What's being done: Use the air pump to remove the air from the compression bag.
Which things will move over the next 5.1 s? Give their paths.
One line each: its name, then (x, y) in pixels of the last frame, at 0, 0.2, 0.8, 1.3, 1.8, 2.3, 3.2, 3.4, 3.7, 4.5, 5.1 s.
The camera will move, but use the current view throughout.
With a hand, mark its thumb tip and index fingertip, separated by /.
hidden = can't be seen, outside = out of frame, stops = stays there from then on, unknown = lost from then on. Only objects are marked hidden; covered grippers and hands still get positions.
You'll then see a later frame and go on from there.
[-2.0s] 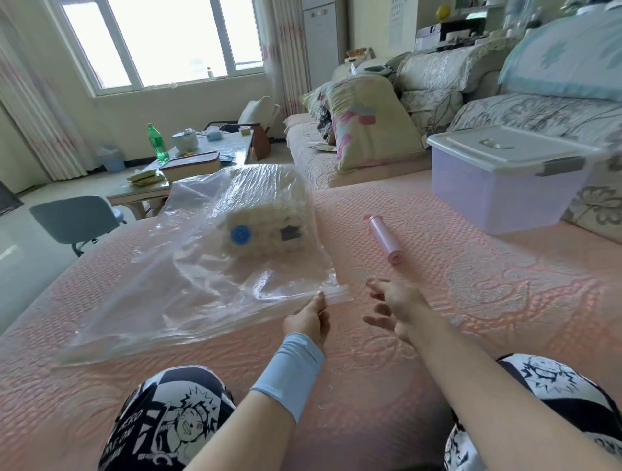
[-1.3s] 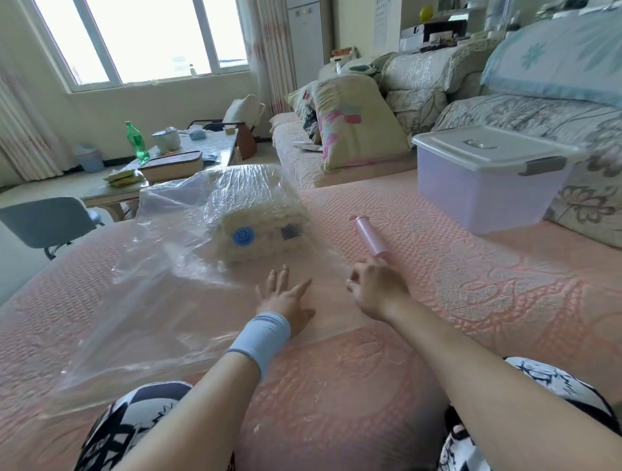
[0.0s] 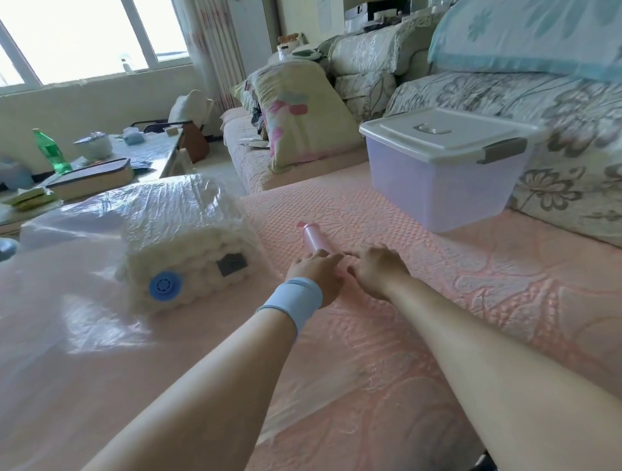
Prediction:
clear compression bag with cream fabric inside: (141, 306) (141, 306) (132, 310) (134, 318) (137, 311) (142, 309) (148, 308) (149, 311) (148, 309) (157, 308) (159, 306)
small blue valve cap: (165, 286) (165, 286) (165, 286) (174, 280) (169, 273) (164, 276) (161, 279) (163, 283) (155, 282) (155, 282) (153, 268)
left hand: (341, 272)/(343, 252) (312, 256)/(316, 246) (146, 305)/(139, 268) (142, 286)/(129, 282) (137, 277)/(144, 275) (137, 278)/(141, 278) (135, 283)/(136, 283) (135, 284)/(131, 266) (143, 284)/(154, 262) (156, 283)/(150, 271) (142, 256)/(149, 273)
right hand: (348, 262)/(342, 246) (329, 272)/(322, 257) (163, 284)/(163, 269) (153, 290)/(166, 277) (157, 281)/(157, 269) (158, 284)/(154, 273) (147, 289)/(157, 271) (166, 290)/(148, 278) (161, 288)/(147, 258) (153, 292)/(153, 280) (153, 279)/(144, 260)

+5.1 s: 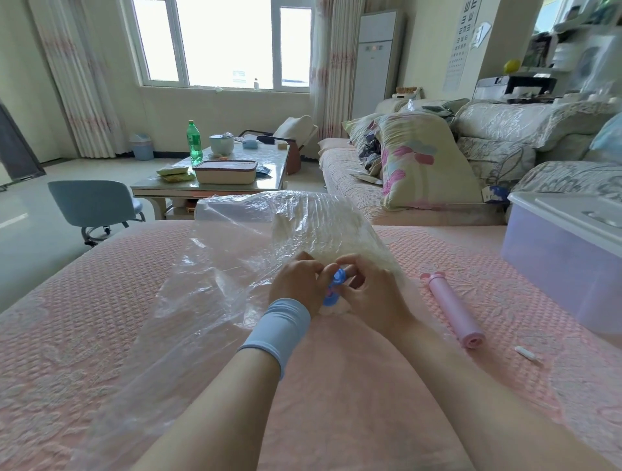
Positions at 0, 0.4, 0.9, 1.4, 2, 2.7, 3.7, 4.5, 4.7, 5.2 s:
pink hand air pump: (453, 309) (456, 304) (459, 298) (475, 278) (376, 245) (379, 252) (378, 245) (367, 243) (365, 253) (348, 253)
small blue valve cap: (339, 278) (440, 293) (511, 329) (510, 332) stops
left hand: (334, 264)/(328, 280) (421, 283)/(419, 285) (491, 322)/(471, 301) (483, 295)/(474, 279) (327, 272)/(334, 267) (315, 285)/(319, 280) (319, 272)/(317, 269) (314, 274)/(319, 274) (320, 305)/(306, 267) (336, 299)/(320, 248)
right hand: (335, 287)/(335, 268) (430, 300)/(437, 286) (512, 328)/(507, 311) (480, 300)/(470, 296) (361, 259)/(357, 267) (351, 267)/(351, 271) (346, 265)/(359, 249) (341, 261)/(366, 240) (332, 264)/(362, 249) (315, 268)/(345, 253)

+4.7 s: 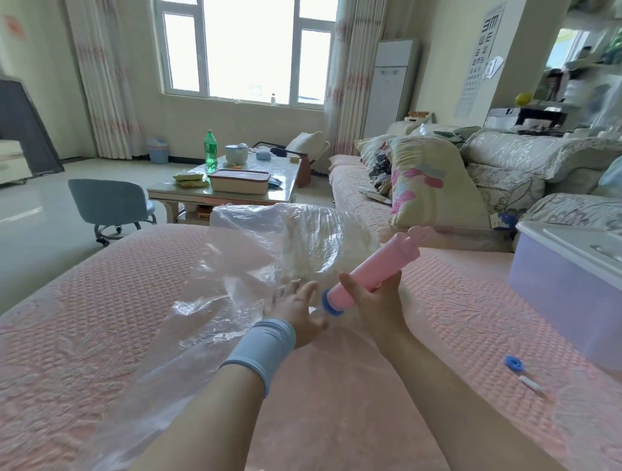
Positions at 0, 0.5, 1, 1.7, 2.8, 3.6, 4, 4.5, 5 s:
pink hand air pump: (375, 271) (359, 269) (346, 275) (346, 277) (373, 294) (373, 282) (371, 283) stops
left hand: (328, 318)/(316, 280) (344, 314)/(332, 263) (340, 299)/(340, 276) (349, 295)/(345, 263) (396, 310)/(391, 278) (387, 304)/(377, 271) (377, 307)/(372, 275) stops
right hand: (343, 279)/(372, 267) (326, 282)/(355, 269) (330, 291)/(351, 263) (340, 284)/(354, 261) (389, 281)/(379, 274) (431, 213)/(404, 188) (433, 196)/(410, 169) (430, 207)/(401, 174) (432, 202)/(410, 180)

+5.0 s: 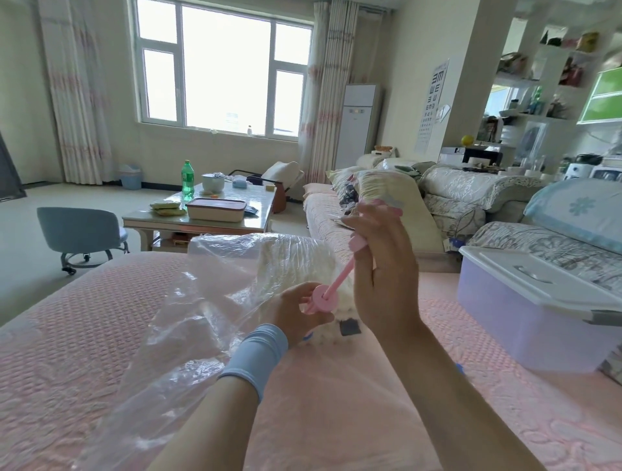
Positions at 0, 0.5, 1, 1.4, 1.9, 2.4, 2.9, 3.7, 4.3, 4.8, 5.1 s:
pink hand air pump: (325, 298) (325, 299) (324, 298) (321, 299) (321, 299) (320, 299) (310, 300) (289, 285) (287, 290) (290, 293) (292, 296)
left hand: (337, 320)/(332, 293) (337, 319)/(333, 293) (335, 319)/(330, 294) (334, 320)/(329, 294) (333, 319)/(330, 293) (332, 318)/(327, 292) (313, 312)/(324, 280) (267, 219)/(273, 218) (253, 212)/(257, 198) (258, 221)/(266, 207) (281, 269)/(291, 262)
right hand: (365, 237)/(349, 221) (368, 238)/(354, 217) (365, 237)/(350, 217) (351, 244)/(336, 223) (349, 252)/(335, 236) (347, 248)/(334, 239) (310, 300)/(303, 257) (277, 301)/(282, 278) (273, 308)/(280, 283) (276, 310)/(283, 285) (278, 309)/(284, 285)

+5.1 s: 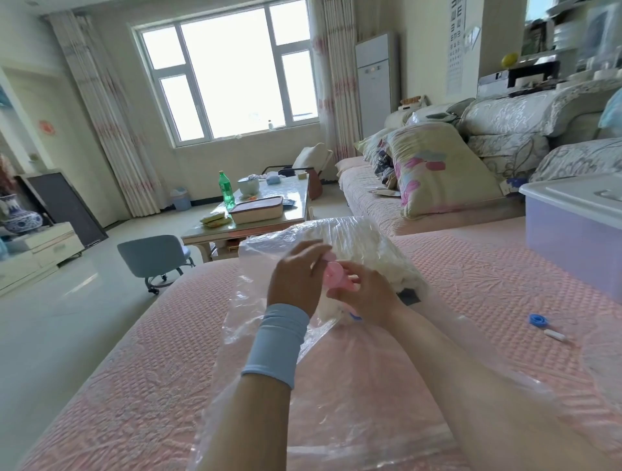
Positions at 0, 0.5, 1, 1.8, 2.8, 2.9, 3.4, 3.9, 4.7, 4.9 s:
left hand: (319, 256)/(328, 246) (321, 258)/(330, 247) (329, 261)/(339, 251) (308, 219)/(314, 205) (304, 205)/(308, 193) (317, 227)/(323, 218) (313, 221)/(321, 217) (302, 207)/(309, 195) (338, 268)/(348, 266) (304, 207)/(314, 204)

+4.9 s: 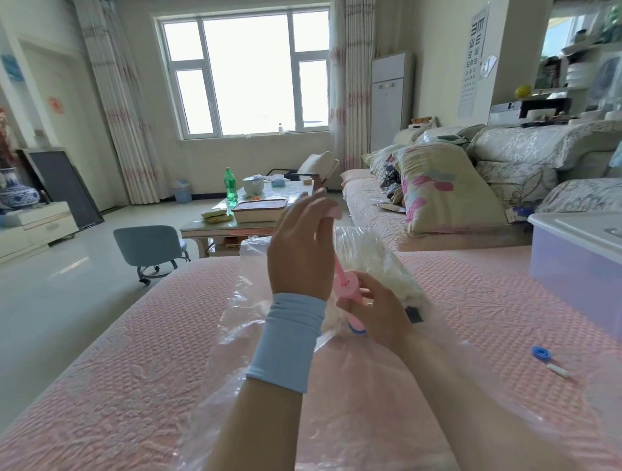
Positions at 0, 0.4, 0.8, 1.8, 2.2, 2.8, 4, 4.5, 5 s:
pink hand air pump: (347, 286) (352, 288) (355, 295) (339, 280) (351, 282) (356, 288) (365, 298) (381, 292) (395, 294)
left hand: (324, 212)/(334, 210) (348, 248)/(355, 248) (346, 278)/(356, 271) (319, 231)/(329, 223) (331, 199)/(341, 194) (347, 214)/(358, 208) (365, 278)/(373, 262) (389, 312)/(389, 274) (406, 317)/(395, 283)
right hand: (337, 303)/(340, 278) (338, 303)/(341, 278) (337, 306)/(340, 281) (329, 294)/(335, 269) (341, 299)/(345, 273) (349, 305)/(351, 281) (349, 299)/(353, 282) (375, 281)/(384, 275) (439, 253)/(418, 229)

